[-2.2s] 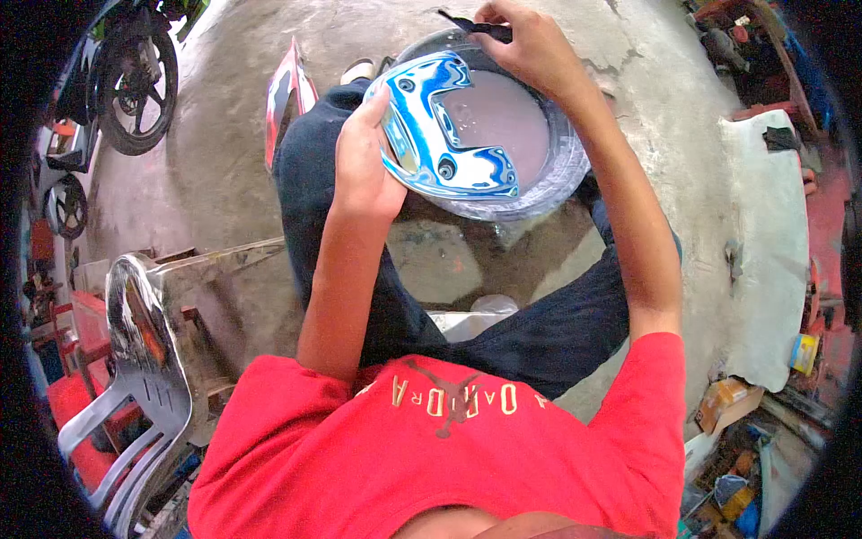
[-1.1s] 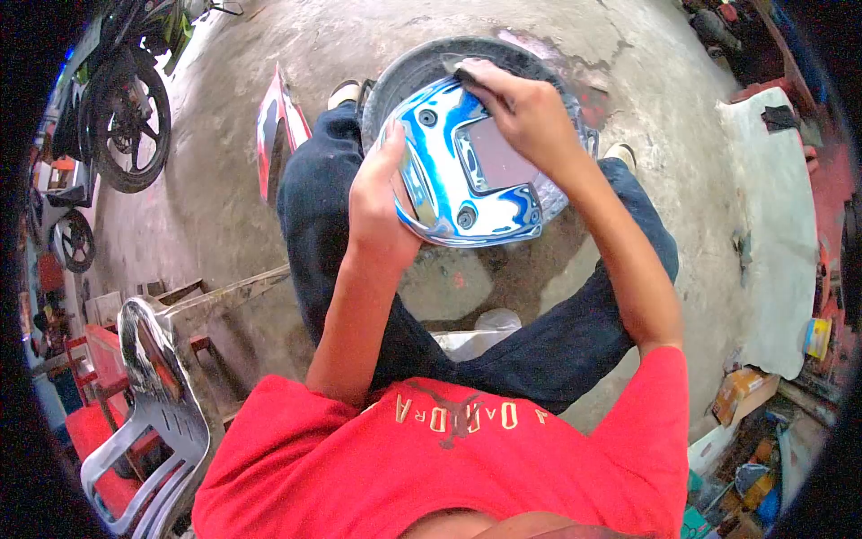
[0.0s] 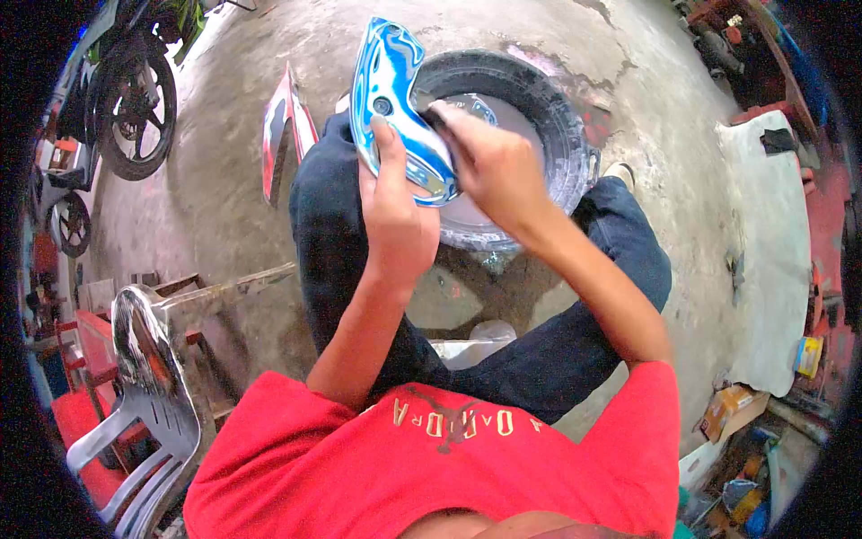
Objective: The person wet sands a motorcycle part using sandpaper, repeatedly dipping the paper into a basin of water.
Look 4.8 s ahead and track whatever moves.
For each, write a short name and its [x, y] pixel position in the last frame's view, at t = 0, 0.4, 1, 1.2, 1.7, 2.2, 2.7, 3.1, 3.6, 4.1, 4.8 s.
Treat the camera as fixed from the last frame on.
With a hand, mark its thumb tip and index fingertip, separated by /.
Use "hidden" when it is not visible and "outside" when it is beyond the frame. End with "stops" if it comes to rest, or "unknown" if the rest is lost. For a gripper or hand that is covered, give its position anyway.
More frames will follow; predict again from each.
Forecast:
blue and white swirled U-shaped motorcycle part: [408, 132] [419, 124] [389, 133] [401, 137] [396, 134] [394, 123] [407, 123] [418, 112] [413, 105] [433, 100] [457, 99]
dark grey piece of sandpaper: [431, 116] [442, 100] [412, 134] [466, 101] [467, 104] [430, 140] [451, 121] [482, 79] [436, 76] [476, 66] [471, 107]
left hand: [394, 134]/[404, 109] [400, 138]/[407, 123] [339, 127]/[363, 100] [352, 130]/[373, 104] [344, 126]/[370, 99] [335, 116]/[362, 88] [339, 106]/[371, 82] [348, 103]/[398, 76] [368, 80]/[397, 60] [402, 69]/[408, 56] [431, 77]/[446, 65]
right hand: [451, 142]/[439, 112] [453, 131]/[445, 93] [447, 161]/[423, 129] [475, 116]/[466, 95] [477, 132]/[468, 105] [463, 165]/[439, 141] [488, 154]/[462, 113] [515, 108]/[500, 77] [484, 106]/[460, 66] [500, 94]/[482, 65] [508, 133]/[480, 103]

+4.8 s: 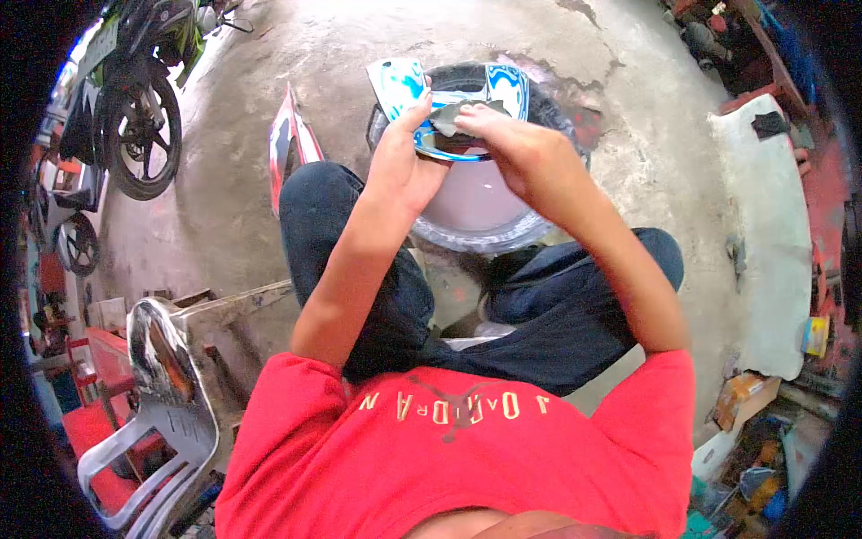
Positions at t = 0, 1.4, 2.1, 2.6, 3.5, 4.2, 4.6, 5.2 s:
blue and white swirled U-shaped motorcycle part: [447, 113] [417, 127] [422, 128] [413, 129] [426, 127] stops
dark grey piece of sandpaper: [458, 120] [426, 120] [455, 103] [469, 84] [467, 85] [507, 79] [485, 88] [477, 92]
left hand: [423, 95]/[436, 83] [392, 109]/[403, 95] [385, 104]/[402, 94] [375, 102]/[392, 88] [394, 98]/[409, 84] [400, 99]/[420, 86] [394, 94]/[411, 78] [399, 101]/[408, 84]
right hand: [492, 140]/[465, 116] [468, 144]/[437, 119] [475, 124]/[453, 102] [483, 101]/[467, 76] [502, 113]/[482, 88] [520, 107]/[500, 82] [512, 111]/[483, 84] [491, 114]/[475, 89]

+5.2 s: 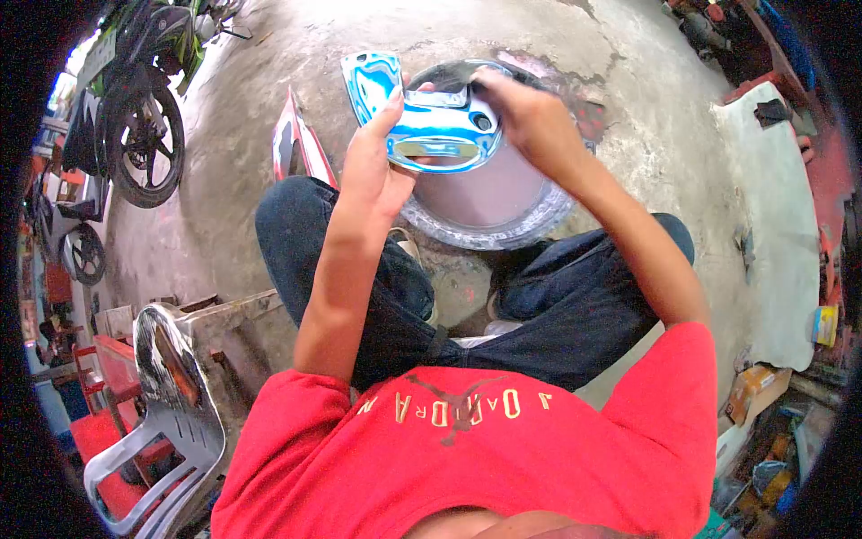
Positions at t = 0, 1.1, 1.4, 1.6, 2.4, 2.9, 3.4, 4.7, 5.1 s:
blue and white swirled U-shaped motorcycle part: [434, 123] [417, 125] [409, 123] [406, 118] [411, 118] [407, 99] [420, 85] [440, 69] [449, 86]
dark grey piece of sandpaper: [478, 84] [494, 64] [479, 68] [424, 141] [453, 97] [449, 89] [461, 69] [445, 89] [505, 59]
left hand: [399, 95]/[408, 78] [382, 89]/[400, 71] [371, 91]/[388, 75] [368, 92]/[383, 77] [368, 96]/[385, 84] [377, 69]/[394, 58] [390, 60]/[413, 46] [406, 46]/[423, 39] [410, 63]/[425, 56]
right hand: [493, 105]/[476, 81] [521, 88]/[499, 65] [519, 99]/[483, 73] [477, 150]/[435, 133] [481, 120]/[457, 96] [491, 114]/[455, 83] [505, 88]/[474, 62] [487, 113]/[458, 89] [526, 69]/[503, 39]

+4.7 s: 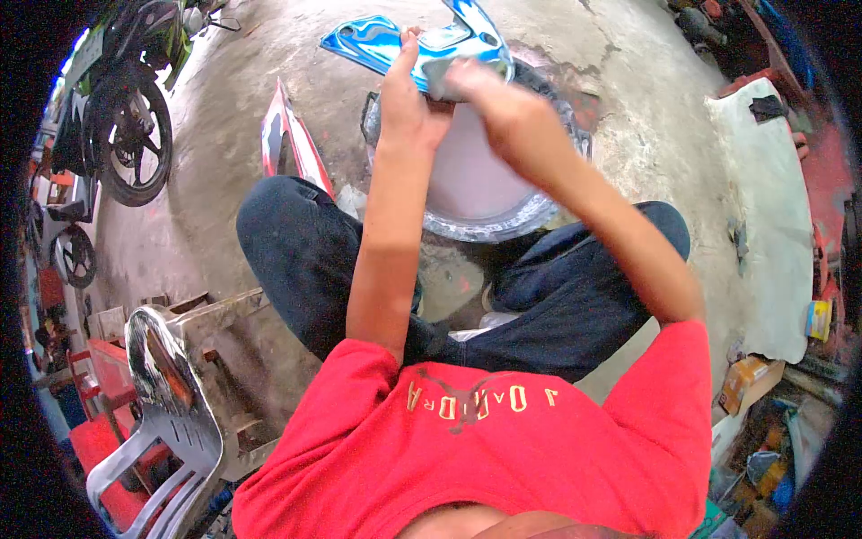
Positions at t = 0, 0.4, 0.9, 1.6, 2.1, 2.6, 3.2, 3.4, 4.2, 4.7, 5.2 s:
blue and white swirled U-shaped motorcycle part: [438, 57] [448, 75] [441, 91] [424, 106] [406, 125] [424, 102] [415, 123] [410, 123] [416, 132] [412, 122] [419, 127]
dark grey piece of sandpaper: [444, 78] [506, 48] [456, 86] [433, 124] [451, 94] [443, 106] [456, 98] [448, 96] [459, 94] [417, 154] [466, 87]
left hand: [403, 33]/[421, 26] [407, 51]/[422, 43] [404, 61]/[419, 56] [387, 83]/[404, 77] [359, 93]/[380, 85] [386, 66]/[406, 61] [374, 89]/[388, 82] [368, 89]/[382, 82] [368, 93]/[390, 89] [369, 98]/[385, 94] [370, 98]/[393, 92]
right hand: [487, 103]/[457, 78] [527, 59]/[505, 27] [489, 107]/[463, 84] [477, 144]/[443, 124] [492, 119]/[457, 91] [488, 131]/[454, 102] [493, 122]/[457, 95] [487, 119]/[451, 95] [494, 122]/[466, 100] [462, 169]/[429, 147] [498, 108]/[476, 85]

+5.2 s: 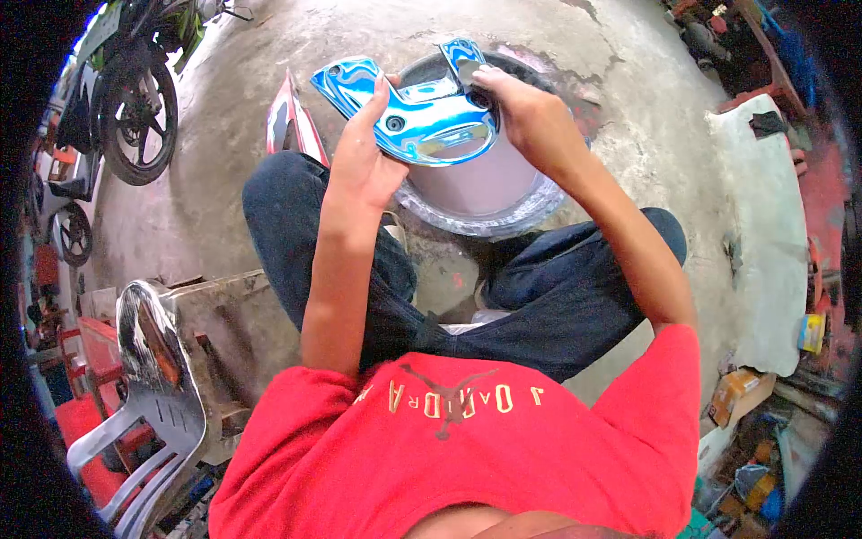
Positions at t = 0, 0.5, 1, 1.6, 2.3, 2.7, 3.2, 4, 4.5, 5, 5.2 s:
dark grey piece of sandpaper: [471, 78] [409, 157] [458, 103] [420, 149] [426, 143] [425, 146] [480, 70] [442, 120] [459, 97] [468, 93] [458, 101]
right hand: [500, 99]/[480, 77] [453, 168]/[421, 145] [486, 124]/[461, 95] [465, 169]/[428, 149] [472, 157]/[436, 134] [479, 156]/[435, 132] [519, 95]/[492, 66] [488, 138]/[451, 108] [497, 119]/[467, 87] [504, 112]/[473, 84] [493, 120]/[467, 92]

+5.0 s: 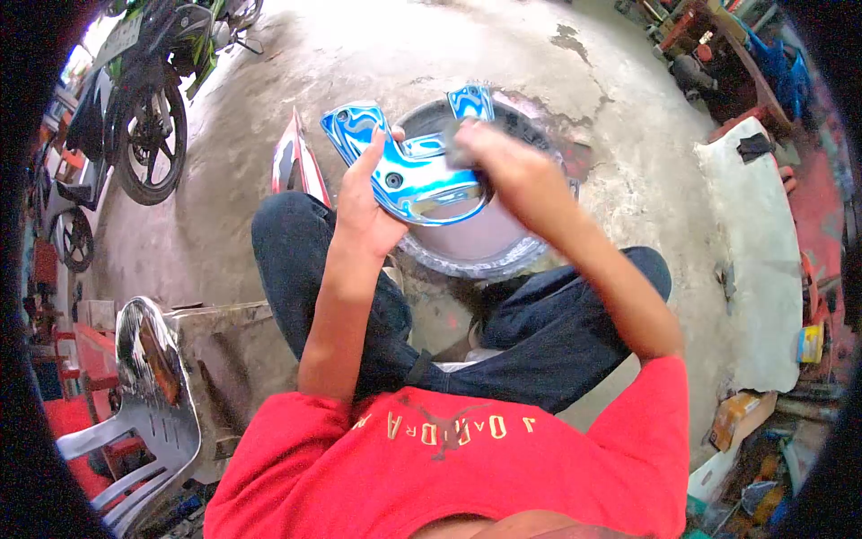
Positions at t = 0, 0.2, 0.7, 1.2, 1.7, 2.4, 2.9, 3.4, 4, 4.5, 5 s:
dark grey piece of sandpaper: [461, 144] [452, 152] [457, 151] [434, 182] [472, 130] [440, 154] [442, 155] [480, 104] [484, 100] [536, 102] [550, 100]
left hand: [377, 131]/[399, 132] [378, 132]/[398, 134] [372, 130]/[392, 131] [372, 134]/[388, 136] [378, 130]/[398, 131] [411, 134]/[430, 113] [401, 133]/[417, 110] [367, 126]/[392, 103] [352, 125]/[369, 101] [383, 145]/[401, 109] [393, 140]/[411, 120]
right hand: [492, 161]/[466, 136] [483, 169]/[460, 143] [487, 174]/[468, 146] [469, 193]/[442, 169] [501, 153]/[477, 127] [468, 178]/[449, 142] [469, 176]/[451, 143] [510, 133]/[492, 103] [522, 142]/[495, 100] [542, 96]/[525, 95] [544, 97]/[534, 96]

